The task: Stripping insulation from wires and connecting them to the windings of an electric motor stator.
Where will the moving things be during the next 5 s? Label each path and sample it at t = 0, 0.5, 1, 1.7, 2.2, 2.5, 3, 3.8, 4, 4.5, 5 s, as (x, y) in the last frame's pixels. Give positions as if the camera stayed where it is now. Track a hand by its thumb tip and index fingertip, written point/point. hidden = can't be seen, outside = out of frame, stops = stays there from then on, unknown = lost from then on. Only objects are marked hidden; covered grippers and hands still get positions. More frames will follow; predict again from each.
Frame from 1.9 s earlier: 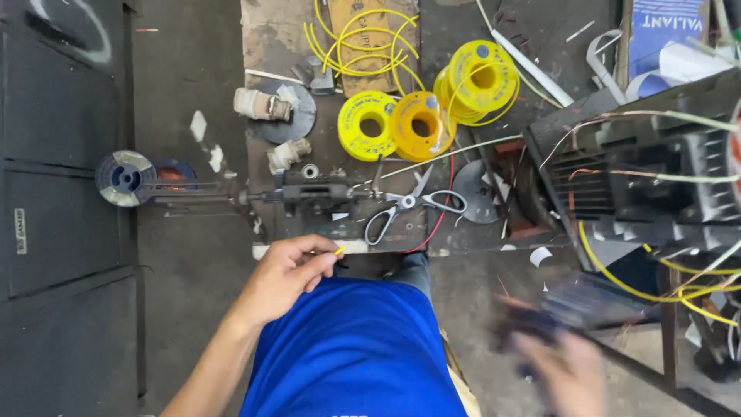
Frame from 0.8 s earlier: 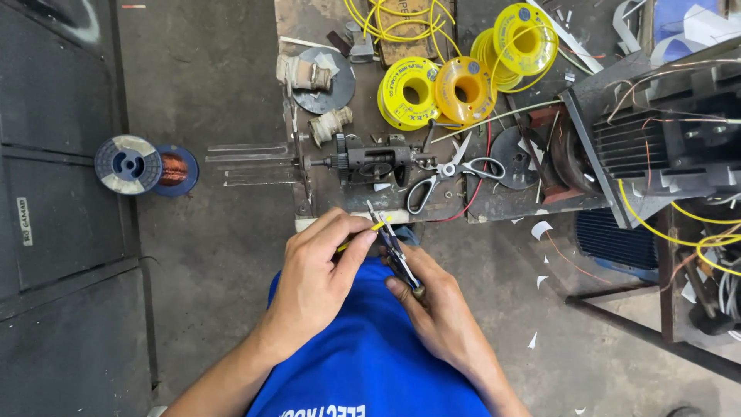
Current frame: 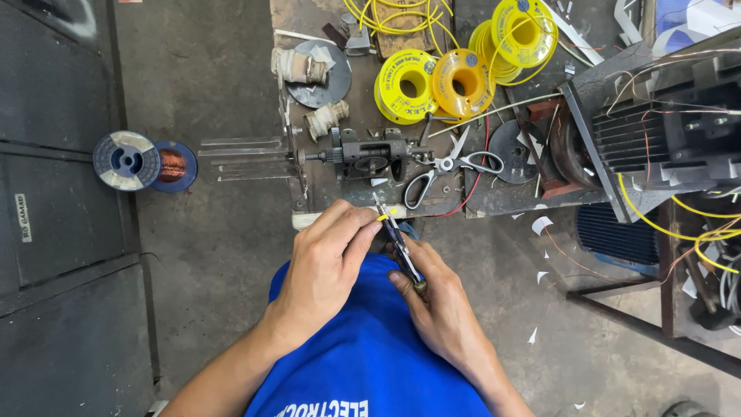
short yellow insulated wire: (381, 218) (389, 214) (395, 220) (330, 207) (318, 206) (327, 228) (354, 249) (384, 273) (408, 273) (472, 191) (483, 227)
wire stripper pliers: (401, 248) (404, 246) (402, 248) (418, 254) (415, 253) (407, 257) (404, 262) (391, 250) (401, 259) (484, 253) (462, 119)
left hand: (375, 224)/(377, 219) (382, 222)/(383, 217) (388, 228)/(394, 228) (406, 230)/(403, 232) (398, 229)/(400, 232) (393, 241)/(387, 243) (396, 223)/(403, 232) (378, 225)/(387, 231) (399, 228)/(403, 229) (459, 194)/(472, 210) (466, 231)/(468, 253)
right hand: (392, 274)/(391, 232) (397, 272)/(401, 233) (396, 262)/(396, 258) (415, 277)/(414, 282) (410, 269)/(413, 255) (404, 272)/(406, 269) (394, 252)/(390, 256) (389, 249)/(384, 245) (398, 251)/(392, 245) (486, 268)/(481, 269) (531, 230)/(517, 197)

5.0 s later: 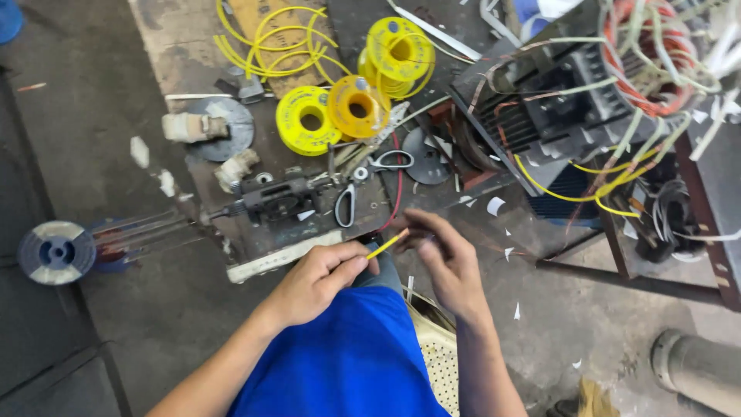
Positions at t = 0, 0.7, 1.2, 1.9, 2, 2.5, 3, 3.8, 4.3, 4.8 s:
short yellow insulated wire: (380, 249) (512, 212) (536, 191) (528, 182) (540, 193) (504, 189) (681, 278) (604, 200) (664, 241) outside
white-sleeved copper stator lead: hidden (601, 165) (601, 165) (601, 165) (601, 165) (601, 165) (601, 165) (628, 168) (643, 170) (627, 171)
left hand: (364, 257)/(374, 276) (558, 270)/(551, 271) (596, 249)/(592, 245) (585, 243)/(584, 241) (596, 245)/(595, 244) (577, 231)/(574, 227) (612, 162)/(610, 160) (650, 144)/(650, 150) (652, 151)/(634, 152) (624, 152)/(624, 151)
right hand: (420, 242)/(407, 213) (584, 256)/(582, 260) (642, 254)/(638, 221) (609, 254)/(599, 232) (632, 254)/(614, 233) (587, 235)/(583, 230) outside (603, 190)/(614, 178) (654, 208)/(650, 192) outside

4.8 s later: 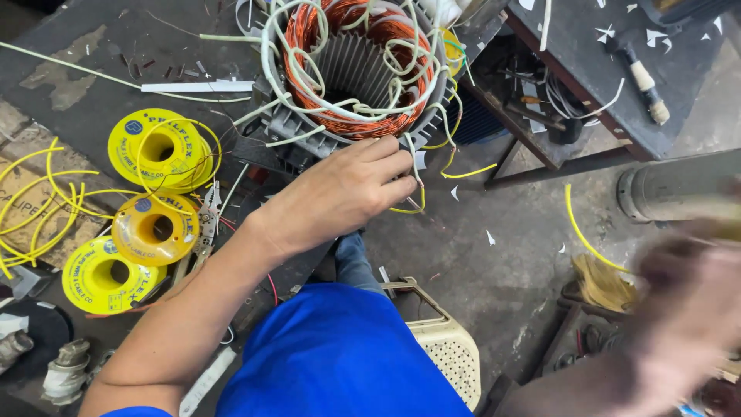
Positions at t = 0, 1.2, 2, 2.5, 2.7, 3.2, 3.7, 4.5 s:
short yellow insulated wire: (602, 259) (432, 240) (439, 224) (639, 282) (531, 289) (517, 293) (547, 255) (552, 226)
white-sleeved copper stator lead: (415, 205) (427, 193) (427, 194) (443, 201) (439, 196) (435, 191) (434, 188) (429, 196)
left hand: (396, 192)/(395, 193) (415, 180)/(421, 175) (415, 183)/(420, 176) (413, 175)/(416, 176) (418, 179)/(416, 179) (424, 176)/(412, 181) (425, 170)/(415, 176) (417, 184)/(413, 184)
right hand: (645, 280)/(637, 275) (444, 207)/(437, 183) (444, 207)/(443, 201) (532, 233)/(550, 234) (459, 205)/(463, 207) (449, 203)/(448, 203) (441, 199)/(443, 200) (436, 200)/(434, 196)

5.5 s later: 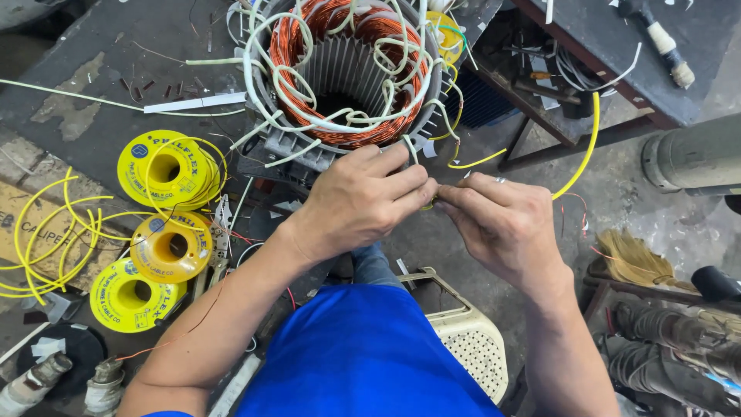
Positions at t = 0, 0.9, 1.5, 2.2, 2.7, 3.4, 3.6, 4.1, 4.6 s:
short yellow insulated wire: (567, 188) (556, 183) (535, 182) (529, 186) (533, 190) (542, 188) (515, 170) (510, 183) (511, 180)
white-sleeved copper stator lead: (435, 199) (489, 194) (516, 199) (475, 222) (504, 204) (471, 200) (455, 197) (434, 222) (434, 200)
left hand: (428, 187)/(426, 182) (418, 175)/(425, 178) (423, 176)/(426, 178) (420, 176)/(427, 180) (422, 179)/(424, 181) (426, 176)/(426, 177) (420, 173)/(426, 167) (417, 181)/(429, 177) (425, 184)/(427, 184)
right hand: (442, 197)/(440, 192) (577, 215)/(615, 184) (605, 222)/(630, 182) (495, 281)/(479, 269) (618, 212)/(601, 191) (496, 193)/(494, 192) (464, 265)/(455, 263) (421, 340)/(445, 235) (433, 242)/(423, 235)

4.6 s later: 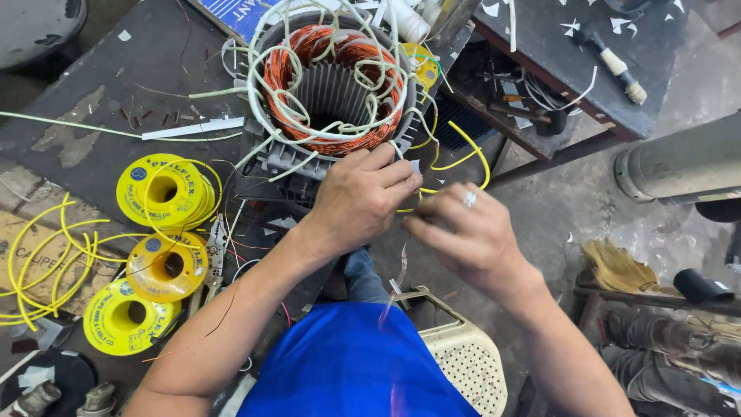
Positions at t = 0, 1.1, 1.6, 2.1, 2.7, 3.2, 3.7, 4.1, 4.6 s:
short yellow insulated wire: (485, 176) (467, 202) (492, 178) (482, 173) (425, 193) (423, 202) (420, 185) (403, 217) (391, 233)
white-sleeved copper stator lead: (419, 197) (420, 192) (419, 193) (415, 187) (415, 181) (380, 179) (396, 193) (381, 201) (371, 207)
left hand: (410, 184)/(412, 185) (411, 181)/(414, 187) (413, 179)/(419, 176) (414, 174)/(418, 172) (401, 187)/(404, 199) (388, 235)/(429, 219) unknown
right hand: (420, 231)/(411, 229) (441, 174)/(434, 190) (436, 223)/(443, 200) (406, 209)/(406, 198) (425, 169)/(424, 172) (434, 186)/(423, 182) (431, 176)/(421, 177) (422, 200)/(409, 203) (408, 225)/(404, 233)

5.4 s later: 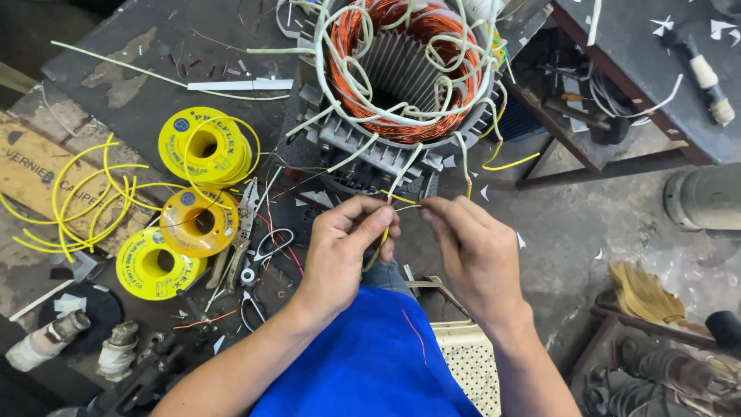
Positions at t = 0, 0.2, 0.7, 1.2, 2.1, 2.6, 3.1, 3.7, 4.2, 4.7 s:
short yellow insulated wire: (376, 253) (380, 252) (390, 265) (392, 243) (384, 252) (385, 279) (368, 275) (397, 292) (388, 217) hidden
right hand: (425, 215)/(413, 206) (416, 204)/(405, 198) (389, 216)/(371, 203) (387, 228)/(365, 187) (408, 261)/(412, 262) (483, 237)/(465, 256) (456, 270)/(442, 289) (383, 236)/(328, 213) (460, 238)/(443, 225) (389, 221)/(368, 209)

